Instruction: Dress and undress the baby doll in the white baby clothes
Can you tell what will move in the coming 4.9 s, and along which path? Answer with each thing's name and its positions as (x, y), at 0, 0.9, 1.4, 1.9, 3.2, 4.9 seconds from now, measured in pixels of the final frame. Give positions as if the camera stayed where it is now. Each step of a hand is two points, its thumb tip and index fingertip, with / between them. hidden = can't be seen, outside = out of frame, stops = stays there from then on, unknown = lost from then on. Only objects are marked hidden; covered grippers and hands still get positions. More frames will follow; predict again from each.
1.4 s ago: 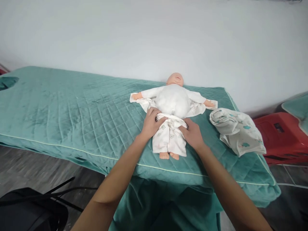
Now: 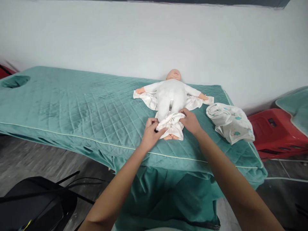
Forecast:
white baby pants with faint print: (171, 125) (169, 131) (171, 136) (175, 142) (137, 96) (149, 133)
left hand: (167, 128)/(161, 128) (169, 147)/(164, 129) (165, 150)/(160, 144) (148, 176)/(152, 150) (107, 48)/(111, 70) unknown
right hand: (179, 118)/(178, 116) (174, 146)/(176, 128) (178, 148)/(184, 142) (206, 163)/(205, 148) (139, 101)/(140, 103) (137, 82)/(144, 83)

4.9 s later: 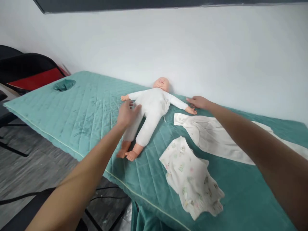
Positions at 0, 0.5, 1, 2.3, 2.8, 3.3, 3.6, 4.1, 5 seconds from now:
white baby pants with faint print: (191, 178) (206, 165) (278, 182) (29, 192) (50, 218) outside outside outside hidden
white baby shirt with faint print: (219, 138) (247, 148) hidden (32, 230) outside outside outside outside hidden
white baby shirt with teal-print sleeves: (306, 175) (306, 175) (306, 175) (306, 175) (306, 175) (306, 175) (306, 175) (306, 175) (297, 174)
right hand: (183, 103)/(188, 104) (245, 126)/(235, 125) outside (243, 214)/(227, 187) (244, 215)/(229, 197) (243, 214)/(231, 206) (245, 215)/(233, 211) (246, 217)/(234, 213) outside

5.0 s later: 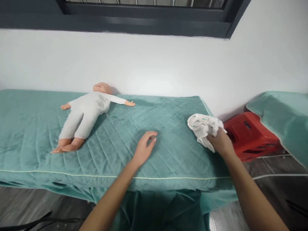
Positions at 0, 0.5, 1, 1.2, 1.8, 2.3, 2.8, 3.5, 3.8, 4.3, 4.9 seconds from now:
white baby shirt with teal-print sleeves: (202, 126) (160, 131) (162, 140) (162, 140) (156, 141) (158, 138) (159, 138) (155, 129) (145, 130) (155, 134) (150, 135)
white baby pants with teal print: (210, 127) (161, 122) (157, 122) (157, 120) (172, 127) (227, 133) (222, 137) (217, 142) stops
left hand: (154, 140)/(156, 137) (150, 119)/(151, 117) (145, 116)/(153, 118) (150, 120)/(155, 122) (142, 120)/(143, 121) (144, 121)/(145, 120) (150, 120)/(149, 122) (114, 101)/(125, 97) (95, 107)/(103, 95) (117, 111)/(114, 110) (139, 124)/(139, 120)
right hand: (207, 133)/(215, 125) (167, 127)/(168, 123) (152, 133)/(153, 124) (152, 130)/(157, 119) (164, 134)/(170, 126) (218, 131)/(226, 121) unknown

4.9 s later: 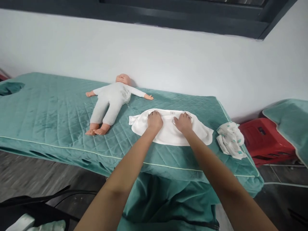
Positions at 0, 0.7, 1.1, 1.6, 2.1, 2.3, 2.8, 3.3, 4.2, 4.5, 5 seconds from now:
white baby shirt with teal-print sleeves: (170, 128) (175, 120) stops
left hand: (159, 117)/(159, 114) (168, 109)/(162, 102) (168, 105)/(162, 99) (167, 105)/(160, 100) (169, 106)/(166, 102) (168, 106)/(163, 100) (167, 106)/(162, 101) (167, 106)/(161, 101) (173, 109)/(171, 105) (173, 109)/(171, 105) (172, 118)/(169, 113)
right hand: (176, 117)/(182, 115) (179, 111)/(183, 107) (178, 110)/(184, 103) (179, 110)/(179, 106) (177, 110)/(182, 104) (177, 110)/(181, 105) (177, 110)/(182, 105) (177, 110)/(181, 105) (175, 110)/(173, 106) (175, 111)/(175, 106) (174, 120)/(178, 113)

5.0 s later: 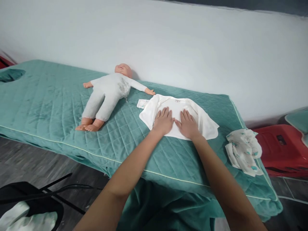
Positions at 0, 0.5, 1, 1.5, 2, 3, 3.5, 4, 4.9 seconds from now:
left hand: (173, 118)/(171, 111) (141, 106)/(137, 105) (134, 100)/(132, 96) (146, 118)/(141, 115) (140, 116)/(138, 115) (199, 104)/(197, 101) (186, 107)/(187, 99) (158, 102)/(158, 100) (158, 102)/(158, 98)
right hand: (176, 121)/(181, 112) (163, 121)/(163, 113) (156, 120)/(157, 111) (210, 117)/(210, 116) (221, 107)/(224, 106) (222, 112)/(225, 109) (196, 112)/(197, 104) (196, 119)/(187, 109) (158, 110)/(156, 105)

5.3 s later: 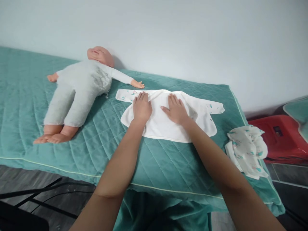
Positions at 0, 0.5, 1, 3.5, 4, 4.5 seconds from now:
baby doll: (81, 79) (81, 79) (81, 79) (86, 81) (141, 81) (178, 108)
white baby shirt with teal-print sleeves: (166, 117) (169, 116) (169, 115) (179, 119) stops
left hand: (149, 101)/(149, 94) (161, 104)/(164, 98) (164, 100)/(160, 90) (63, 75)/(78, 89) (123, 79)/(131, 79) (165, 105)/(166, 107)
right hand: (162, 107)/(167, 97) (177, 103)/(181, 96) (176, 103)/(181, 95) (90, 56)/(98, 54) (146, 45)/(163, 45) (181, 79)/(191, 73)

